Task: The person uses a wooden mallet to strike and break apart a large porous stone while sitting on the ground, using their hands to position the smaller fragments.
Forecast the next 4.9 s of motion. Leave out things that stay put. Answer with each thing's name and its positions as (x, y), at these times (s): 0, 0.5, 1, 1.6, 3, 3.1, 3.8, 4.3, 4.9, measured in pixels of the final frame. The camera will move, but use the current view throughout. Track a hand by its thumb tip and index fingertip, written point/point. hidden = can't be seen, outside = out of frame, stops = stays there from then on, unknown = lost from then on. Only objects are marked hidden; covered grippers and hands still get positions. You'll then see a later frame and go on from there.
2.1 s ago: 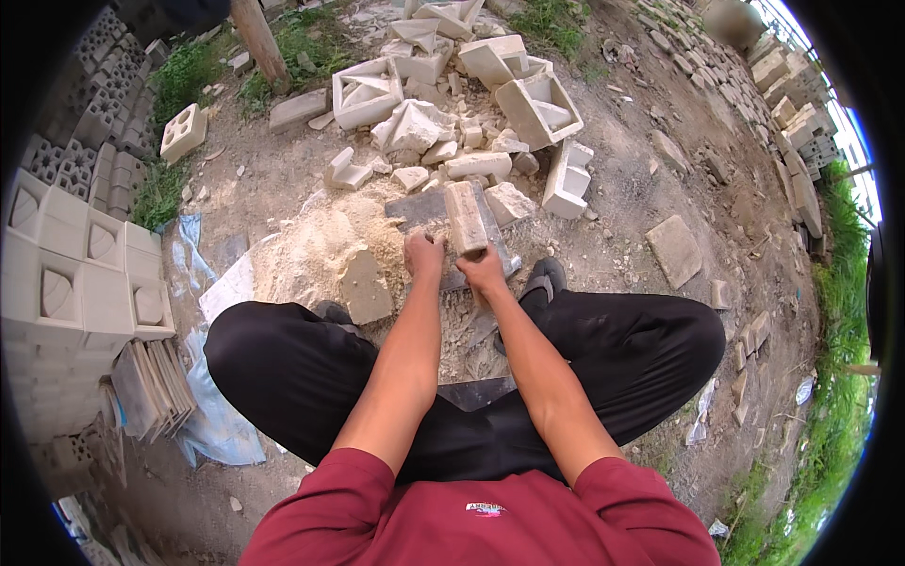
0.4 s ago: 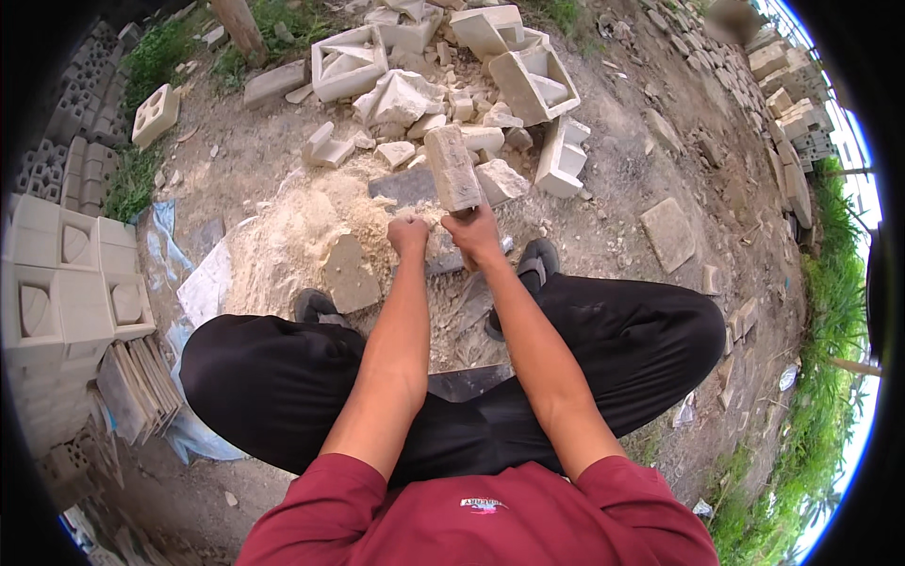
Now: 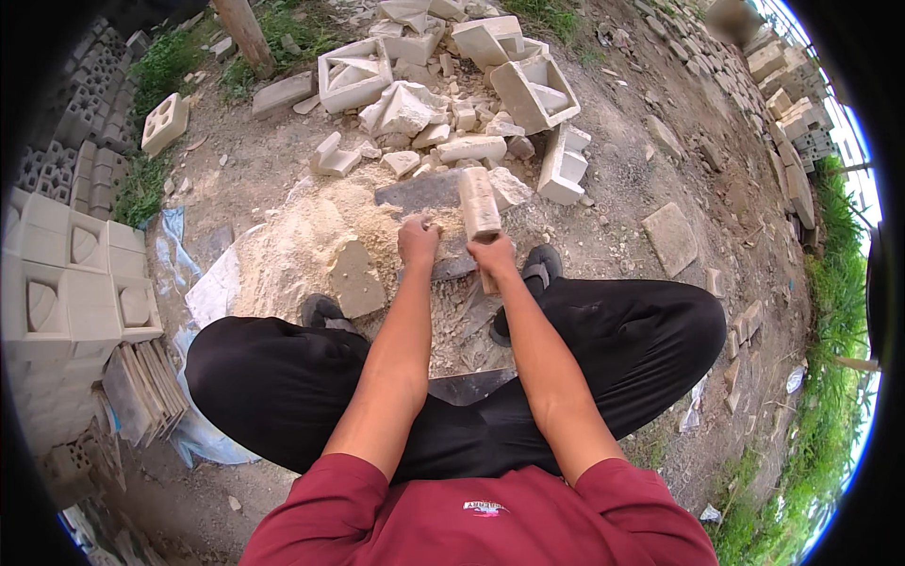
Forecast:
wooden mallet: (479, 207) (438, 170) (459, 170) (441, 208) (461, 205) (455, 207) (404, 202) (398, 219) (479, 200)
flat beige stone piece: (356, 280) (356, 280) (356, 280) (356, 280) (356, 280) (356, 280) (357, 263) (330, 238) (422, 220)
left hand: (439, 225)/(432, 221) (406, 222)/(404, 213) (425, 213)/(409, 197) (371, 212)/(392, 204) (403, 197)/(414, 208) (401, 199)/(411, 209) (381, 255)/(336, 242) (332, 207)/(286, 214) (425, 233)/(420, 183)
right hand: (470, 245)/(483, 235) (429, 219)/(442, 206) (445, 219)/(454, 219) (437, 247)/(452, 243) (454, 234)/(477, 215) (451, 243)/(474, 222) (403, 252)/(427, 229) (401, 265)/(421, 239) (470, 236)/(484, 232)

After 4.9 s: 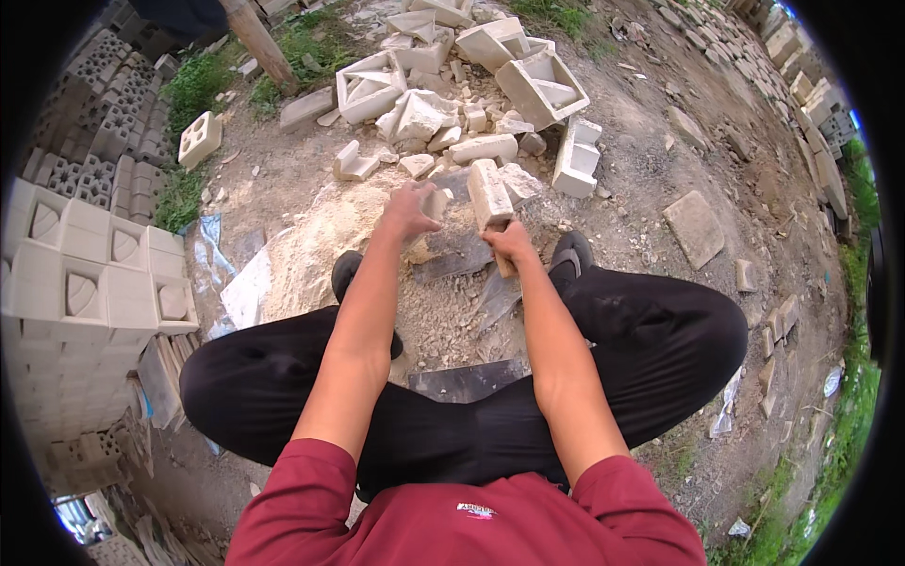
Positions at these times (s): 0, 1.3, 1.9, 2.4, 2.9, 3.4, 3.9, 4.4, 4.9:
wooden mallet: (489, 197) (475, 183) (461, 216) (467, 207) (465, 205) (458, 207) (456, 198) (454, 192) (454, 186)
left hand: (436, 230)/(431, 183) (445, 242)/(417, 203) (447, 243)/(420, 201) (449, 249)/(426, 197) (446, 249)/(423, 200) (440, 251)/(417, 203) (443, 251)/(418, 202) (437, 259)/(416, 201) (434, 258)/(417, 202)
right hand: (482, 232)/(497, 229) (464, 235)/(472, 235) (460, 255)/(470, 252) (463, 255)/(473, 259) (467, 254)/(476, 255) (463, 258)/(472, 260) (458, 248)/(464, 254) (461, 246)/(466, 250) (458, 239)/(467, 244)

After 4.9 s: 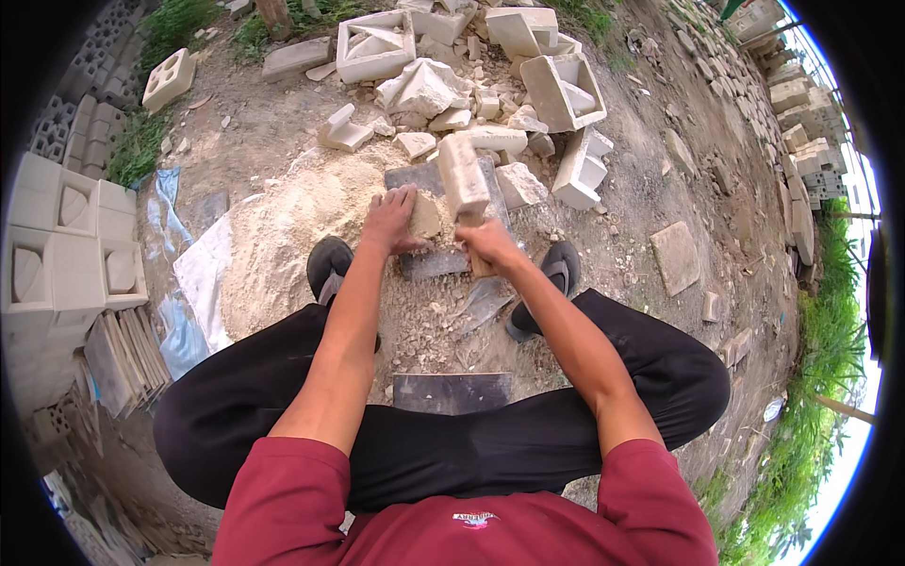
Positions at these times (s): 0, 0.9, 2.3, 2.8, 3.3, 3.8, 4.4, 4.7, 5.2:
wooden mallet: (462, 178) (498, 189) (456, 201) (442, 200) (466, 182) (446, 185) (481, 161) (483, 190) (486, 189)
flat beige stone piece: (416, 216) (386, 217) (399, 212) (395, 211) (399, 211) (396, 211) (399, 212) (402, 210) (431, 211)
left hand: (422, 249)/(412, 185) (453, 243)/(449, 224) (408, 200)/(389, 180) (404, 204)/(390, 181) (406, 205)/(393, 183) (405, 204)/(393, 182) (405, 205)/(391, 182) (417, 222)/(393, 178) (447, 234)/(417, 184)
right hand: (458, 237)/(465, 243) (487, 241)/(493, 249) (455, 255)/(458, 258) (448, 257)/(454, 262) (461, 235)/(467, 242) (446, 240)/(453, 250) (460, 221)/(466, 231) (475, 243)/(479, 249) (477, 241)/(481, 248)

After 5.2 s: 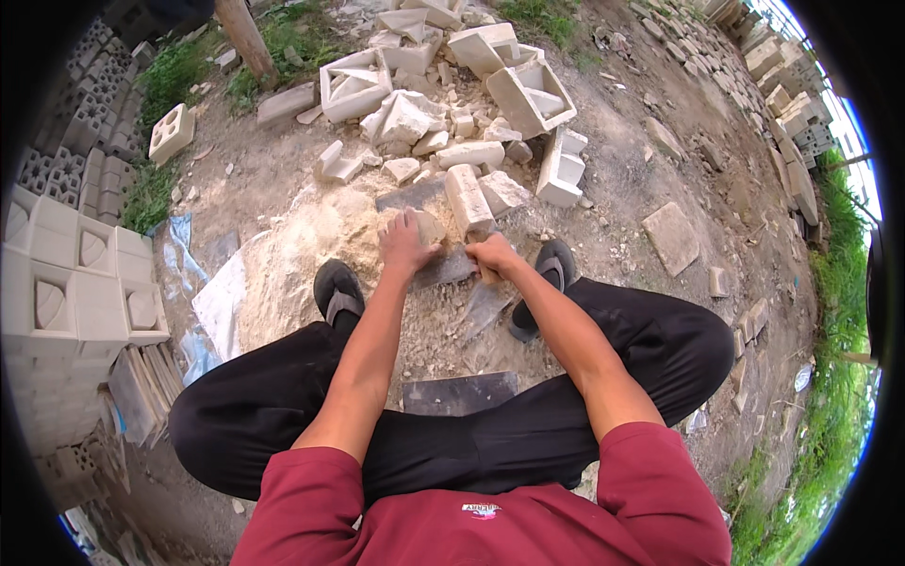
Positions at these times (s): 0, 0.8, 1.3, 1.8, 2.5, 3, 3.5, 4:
wooden mallet: (468, 202) (459, 196) (456, 208) (457, 212) (429, 185) (443, 184) (436, 196) (444, 206)
flat beige stone piece: (421, 231) (415, 232) (418, 232) (420, 230) (401, 240) (401, 233) stops
left hand: (439, 250)/(406, 208) (439, 253)/(410, 210) (441, 250)/(410, 208) (441, 254)/(412, 206) (425, 265)/(395, 215) (414, 248)/(388, 209) (415, 245)/(389, 212) (418, 241)/(389, 209)
right hand: (467, 252)/(473, 258) (453, 251)/(458, 249) (459, 256)/(466, 253) (464, 257)/(477, 252) (432, 244)/(439, 250) (436, 246)/(441, 252) (438, 249)/(447, 253) (449, 250)/(458, 251)

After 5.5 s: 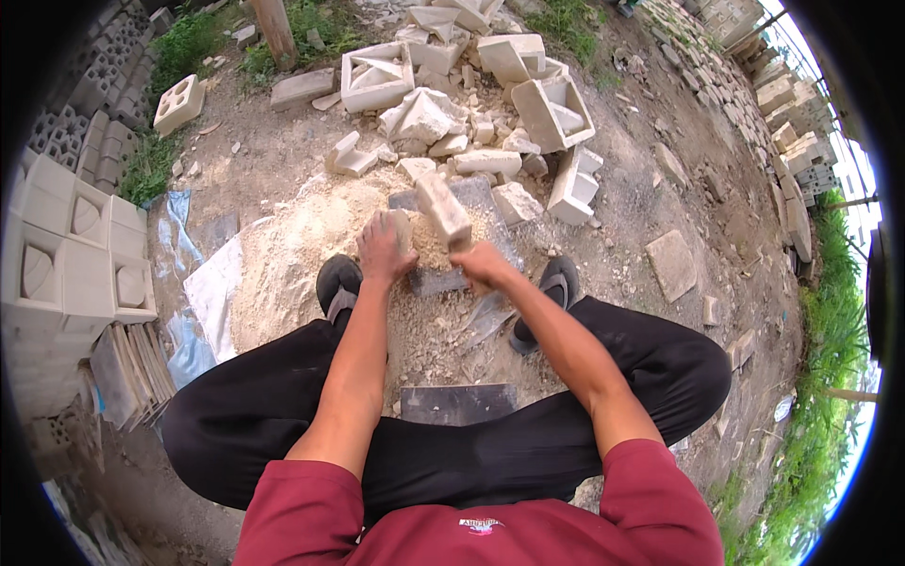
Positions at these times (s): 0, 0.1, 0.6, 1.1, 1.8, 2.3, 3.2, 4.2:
wooden mallet: (443, 209) (454, 186) (491, 190) (468, 215) (442, 255) (461, 167) (450, 191) (450, 205)
left hand: (412, 254)/(388, 214) (412, 251)/(388, 212) (453, 270)/(434, 232) (419, 243)/(389, 212) (413, 247)/(378, 217) (412, 246)/(378, 215) (417, 247)/(384, 215) (409, 243)/(383, 214)
right hand: (451, 262)/(459, 267) (454, 242)/(461, 252) (489, 240)/(495, 243) (459, 264)/(467, 274) (452, 298)/(463, 282) (453, 225)/(467, 219) (448, 246)/(462, 234) (452, 253)/(467, 249)

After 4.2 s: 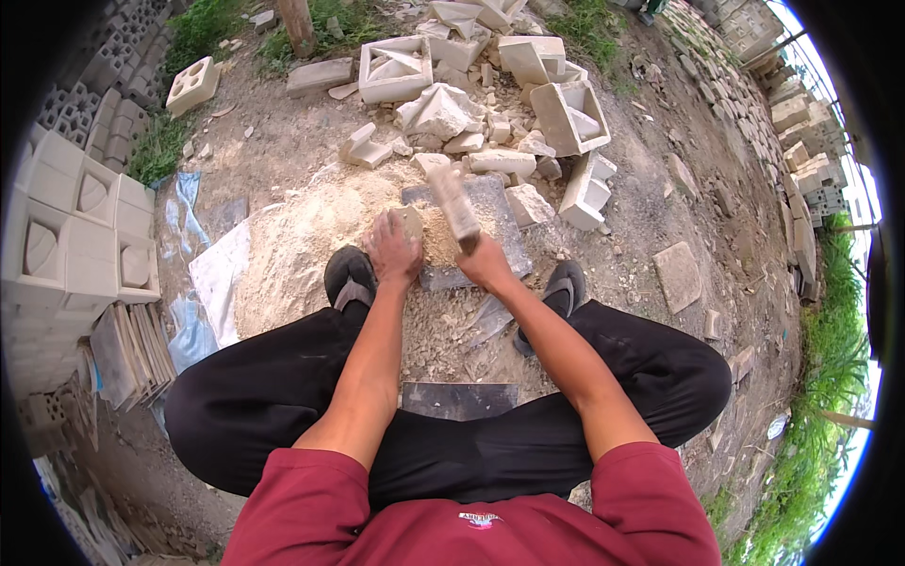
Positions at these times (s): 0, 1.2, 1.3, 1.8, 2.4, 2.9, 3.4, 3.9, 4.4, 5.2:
wooden mallet: (455, 205) (452, 220) (452, 215) (463, 204) (459, 175) (469, 199) (457, 205) (484, 202) (461, 217) (450, 198)
flat beige stone piece: (404, 229) (376, 203) (393, 211) (403, 232) (406, 229) (408, 229) (411, 228) (417, 225) (412, 228) (399, 226)
left hand: (413, 240)/(388, 211) (398, 215)/(354, 185) (415, 227)/(377, 191) (431, 249)/(402, 210) (429, 250)/(402, 209) (429, 249)/(402, 209) (427, 239)/(405, 205) (429, 243)/(411, 204) (427, 243)/(408, 206) (421, 241)/(386, 200)
right hand: (455, 253)/(470, 249) (452, 272)/(464, 270) (457, 263)/(469, 262) (467, 252)/(480, 253) (461, 238)/(474, 238) (465, 255)/(475, 252) (456, 259)/(468, 251) (484, 245)/(497, 242) (472, 261)/(483, 257) (449, 256)/(460, 255)

